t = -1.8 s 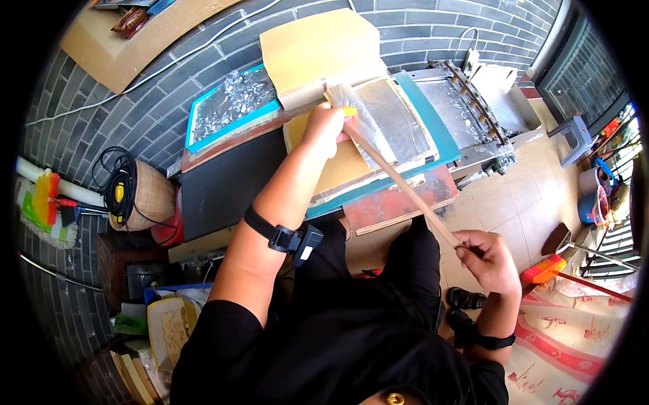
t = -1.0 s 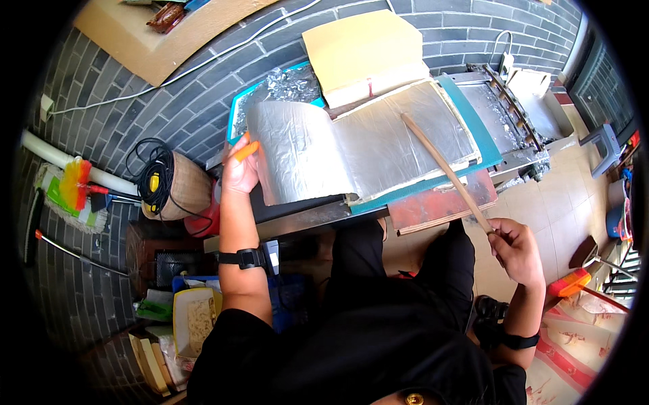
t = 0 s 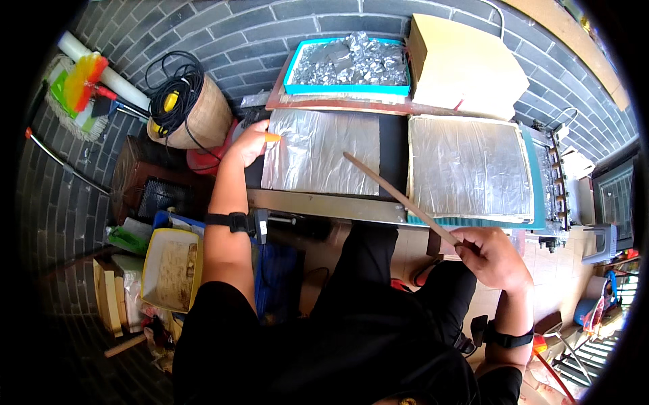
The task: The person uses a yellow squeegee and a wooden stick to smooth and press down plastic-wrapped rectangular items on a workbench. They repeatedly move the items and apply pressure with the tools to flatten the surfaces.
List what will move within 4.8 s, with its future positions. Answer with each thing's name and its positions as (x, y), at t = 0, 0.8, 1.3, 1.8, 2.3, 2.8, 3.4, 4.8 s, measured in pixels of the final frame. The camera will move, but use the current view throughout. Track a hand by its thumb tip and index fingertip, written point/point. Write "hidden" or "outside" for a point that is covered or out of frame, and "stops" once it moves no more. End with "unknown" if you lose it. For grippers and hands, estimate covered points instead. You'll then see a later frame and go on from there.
long flat wooden stick: (406, 201) (406, 206) (451, 184) (604, 213) (565, 271) hidden hidden (529, 255)
left hand: (279, 136)/(284, 126) (273, 131)/(269, 121) (281, 147)/(288, 147) (258, 140)/(275, 146) (316, 166)/(310, 151) (313, 170)/(305, 152) (322, 170)/(311, 151) (505, 224)/(512, 192)
right hand: (463, 249)/(456, 240) (465, 253)/(458, 243) (494, 255)/(489, 246) (576, 260)/(577, 248) (544, 270)/(541, 266) (505, 248)/(503, 244) (525, 268)/(521, 265) (518, 326)/(522, 313)

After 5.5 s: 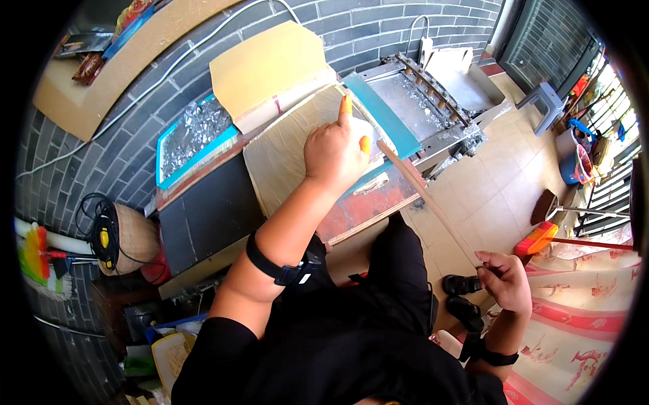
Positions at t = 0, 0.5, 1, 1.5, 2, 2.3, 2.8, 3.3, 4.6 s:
long flat wooden stick: (431, 204) (425, 194) (387, 160) (392, 168) (397, 168) (393, 172) (398, 171) (400, 174) (386, 173)
silver foil sheet: (309, 150) (301, 143) (305, 144) (314, 152) (314, 152) (314, 152) hidden hidden (237, 165)
yellow paper sheet: (268, 67) (268, 67) (268, 67) (267, 59) (269, 63) (267, 80) (310, 144) (308, 147) (277, 213)
left hand: (361, 141)/(342, 104) (325, 118)/(294, 87) (328, 122)/(296, 85) (279, 72)/(280, 54) (253, 75)/(257, 62) (274, 108)/(280, 89) (313, 183)/(314, 163) (325, 180)/(317, 160) (195, 150)/(205, 135)
right hand: (480, 273)/(476, 259) (474, 263)/(469, 250) (425, 211)/(415, 203) (409, 191)/(406, 191) (415, 194)/(408, 188) (414, 197)/(407, 193) (418, 197)/(410, 193) (417, 199)/(406, 189) (440, 232)/(431, 219)

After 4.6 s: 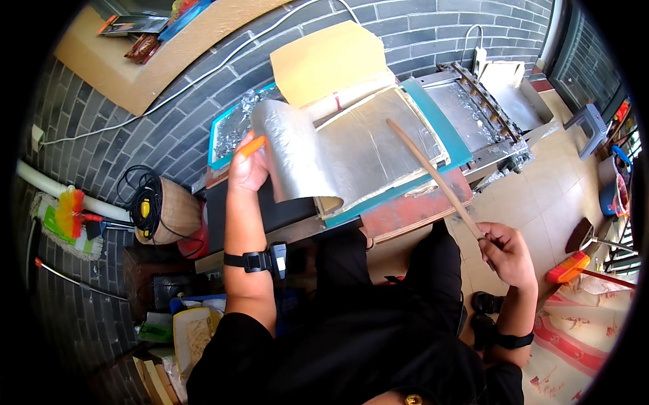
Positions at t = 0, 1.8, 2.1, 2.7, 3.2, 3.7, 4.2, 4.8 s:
long flat wooden stick: (438, 179) (330, 193) (360, 149) (307, 207) (442, 61) (520, 102) (486, 98) (456, 187)
silver foil sheet: (294, 154) (269, 198) stops
left hand: (255, 134)/(265, 122) (213, 202)/(212, 197) (228, 210)/(236, 209) (237, 209)/(245, 206) (261, 208)/(261, 205) (263, 214)/(258, 207) (262, 217)/(258, 209) (384, 173)/(378, 148)
right hand: (481, 243)/(474, 230) (396, 217)/(379, 206) (432, 190)/(427, 186) (369, 217)/(361, 212) (527, 104)/(526, 102) (557, 116)/(562, 120) (515, 165)/(511, 172) (488, 259)/(486, 244)

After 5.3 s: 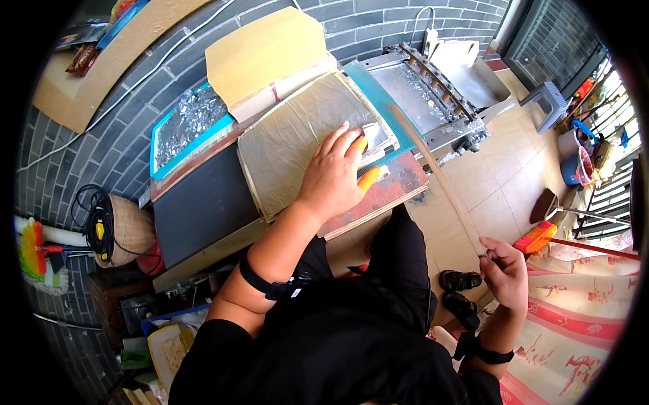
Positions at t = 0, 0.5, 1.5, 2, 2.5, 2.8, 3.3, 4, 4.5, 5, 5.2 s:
long flat wooden stick: (440, 180) (430, 200) (429, 190) (392, 152) (389, 154) (389, 157) (396, 161) (392, 165) (397, 166) stops
silver foil sheet: (309, 140) (308, 140) (295, 135) (287, 131) (292, 134) (310, 146) (314, 142) (314, 142) (314, 142) hidden hidden
yellow paper sheet: (267, 55) (267, 55) (267, 55) (267, 55) (267, 55) (267, 55) (266, 48) (281, 75) (306, 135) stops
left hand: (374, 168)/(365, 137) (378, 145)/(365, 116) (319, 108)/(288, 78) (307, 99)/(274, 69) (319, 102)/(290, 69) (333, 95)/(325, 77) (246, 58)/(245, 44) (280, 125)/(285, 105) (308, 174)/(309, 156) (314, 174)/(316, 156) (316, 173)/(317, 156)
right hand: (482, 262)/(478, 242) (482, 276)/(478, 259) (481, 265)/(477, 247) (437, 215)/(432, 197) (434, 217)/(427, 200) (416, 194)/(410, 178) (412, 186)/(404, 171) (411, 195)/(401, 180) (414, 194)/(405, 177) stops

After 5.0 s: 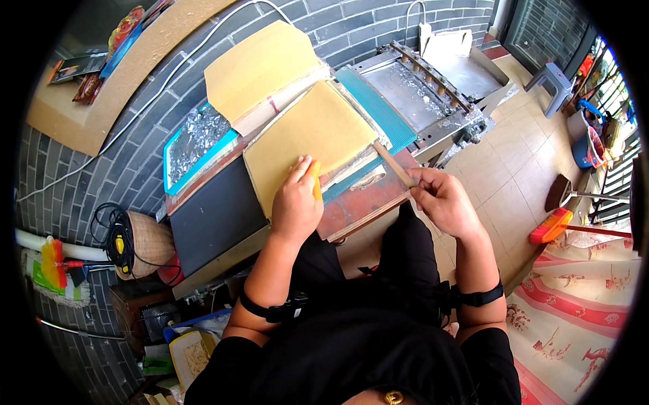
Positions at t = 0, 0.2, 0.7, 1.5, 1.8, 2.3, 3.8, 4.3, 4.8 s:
long flat wooden stick: (393, 165) (395, 166) (393, 162) (390, 165) (373, 174) (352, 170) (414, 65) (476, 82) (514, 74)
silver foil sheet: hidden hidden hidden (272, 152) (232, 177) (226, 208) (235, 212) stops
yellow paper sheet: (308, 142) (308, 142) (307, 144) (286, 199) hidden hidden hidden hidden hidden
left hand: (314, 180)/(315, 163) (316, 178)/(316, 163) (309, 108)/(321, 112) (234, 136)/(242, 128) (183, 181)/(186, 163) (175, 222)/(177, 208) (206, 235)/(203, 230) (213, 237)/(208, 232) (213, 238)/(208, 233)
right hand: (414, 190)/(406, 175) (415, 190)/(407, 175) (414, 192)/(408, 176) (453, 230)/(442, 211) (436, 232)/(425, 216) (423, 221)/(409, 206) (489, 115)/(488, 116) (518, 89)/(520, 91) (551, 91)/(553, 91)

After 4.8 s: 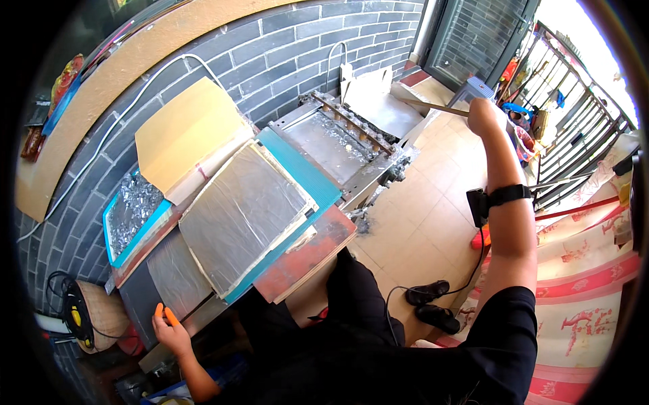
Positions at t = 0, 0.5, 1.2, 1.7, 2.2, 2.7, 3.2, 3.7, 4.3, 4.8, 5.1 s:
long flat wooden stick: (436, 106) (428, 100) (393, 95) (394, 99) (351, 144) (336, 225) (361, 220) (371, 237) (365, 244) stops
left hand: (165, 309)/(159, 305) (166, 312)/(160, 308) (165, 311)/(160, 307) (165, 312)/(159, 307) (162, 301)/(154, 293) (264, 224)/(251, 198) (296, 227)/(282, 203) (299, 227)/(284, 201) (297, 223)/(284, 200) (294, 198)/(272, 171) (283, 192)/(263, 168)
right hand: (474, 115)/(476, 114) (450, 100)/(451, 101) (439, 95)/(439, 97) (440, 101)/(442, 103) (401, 204)/(398, 201) (396, 281)/(390, 269) (422, 279)/(415, 267) (441, 296)/(435, 282) (437, 299)/(432, 285) (429, 295)/(421, 283) (433, 293)/(426, 281)

